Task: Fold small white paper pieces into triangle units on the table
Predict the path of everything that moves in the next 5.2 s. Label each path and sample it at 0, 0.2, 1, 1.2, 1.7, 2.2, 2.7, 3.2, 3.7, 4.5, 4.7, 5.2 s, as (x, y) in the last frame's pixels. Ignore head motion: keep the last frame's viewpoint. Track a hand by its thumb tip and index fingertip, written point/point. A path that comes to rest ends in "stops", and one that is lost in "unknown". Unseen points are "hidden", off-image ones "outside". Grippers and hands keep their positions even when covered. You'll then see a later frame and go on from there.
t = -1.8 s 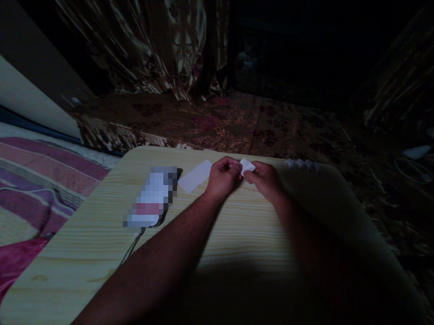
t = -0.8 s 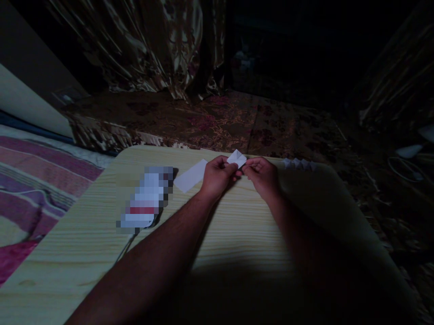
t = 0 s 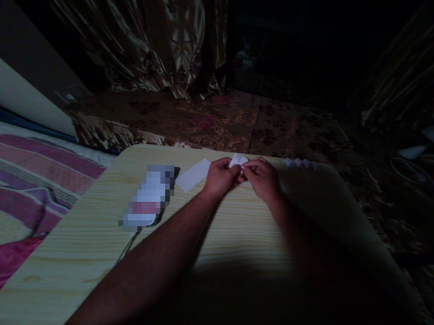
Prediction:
left hand: (242, 166)/(241, 170) (242, 167)/(241, 169) (243, 163)/(240, 167) (243, 163)/(241, 167) (245, 166)/(241, 164) (245, 169)/(240, 164) (246, 170)/(237, 159) (247, 172)/(238, 160) (248, 174)/(240, 161) stops
right hand: (246, 168)/(243, 168) (246, 168)/(242, 168) (247, 167)/(247, 169) (245, 167)/(246, 172) (245, 167)/(246, 171) (244, 168)/(245, 171) (245, 168)/(246, 170) (246, 170)/(248, 173) stops

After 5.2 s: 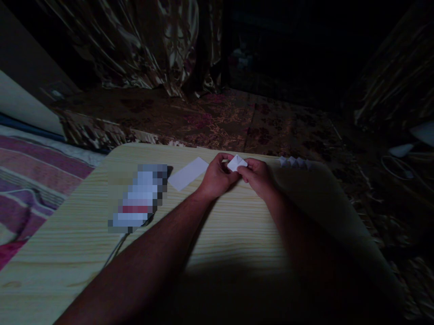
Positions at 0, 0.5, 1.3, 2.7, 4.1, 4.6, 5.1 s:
left hand: (243, 175)/(234, 160) (241, 173)/(233, 160) (236, 167)/(233, 170) (239, 169)/(236, 167) (237, 168)/(232, 169) (236, 166)/(231, 167) (233, 160)/(231, 160)

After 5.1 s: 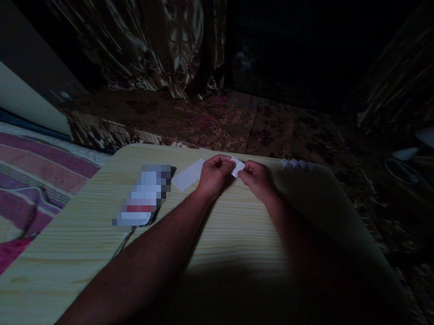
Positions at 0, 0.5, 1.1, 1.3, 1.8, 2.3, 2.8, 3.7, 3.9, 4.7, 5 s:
small folded white paper piece: (237, 167) (238, 170) (235, 166) (238, 170) (236, 174) (237, 174) (235, 176) (234, 179) (235, 180) (240, 183) (241, 182)
left hand: (236, 162)/(234, 162) (240, 168)/(237, 161) (240, 169)/(237, 166) (238, 166)/(235, 168) (238, 166)/(233, 170) (239, 168)/(232, 171) (238, 170)/(231, 173) (239, 173)/(234, 175) (239, 175)/(236, 176) (242, 179)/(239, 179) (244, 178)/(238, 180)
right hand: (239, 173)/(244, 175) (241, 167)/(244, 166) (242, 168)/(244, 163) (241, 168)/(243, 165) (241, 170)/(241, 166) (241, 171)/(240, 167) (240, 173)/(240, 171) (241, 174)/(240, 172) (242, 174)/(242, 172) stops

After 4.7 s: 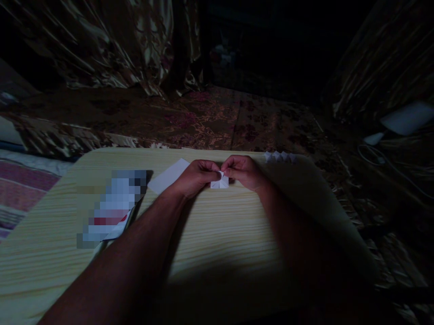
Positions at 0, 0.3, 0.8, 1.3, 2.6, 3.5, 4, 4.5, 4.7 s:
small folded white paper piece: (221, 181) (222, 180) (223, 179) (223, 179) (223, 176) stops

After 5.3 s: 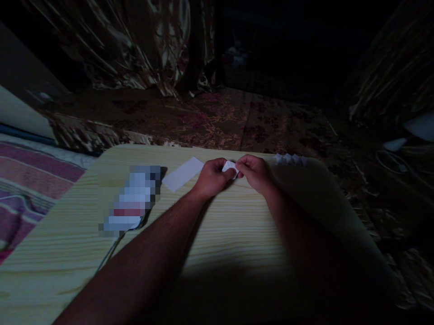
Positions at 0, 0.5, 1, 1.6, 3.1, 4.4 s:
left hand: (236, 170)/(233, 172) (234, 169)/(229, 162) (235, 171)/(230, 159) (231, 172)/(227, 162) (234, 169)/(232, 166) (234, 168)/(233, 168)

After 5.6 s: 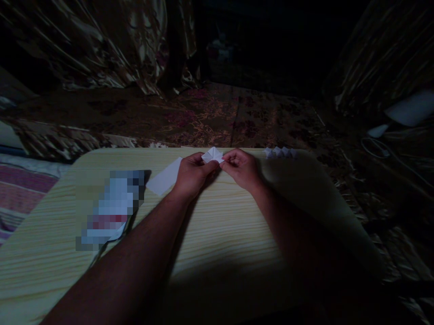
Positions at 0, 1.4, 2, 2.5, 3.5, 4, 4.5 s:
right hand: (221, 163)/(224, 161) (221, 165)/(220, 169) (219, 166)/(218, 169) (221, 162)/(223, 165) stops

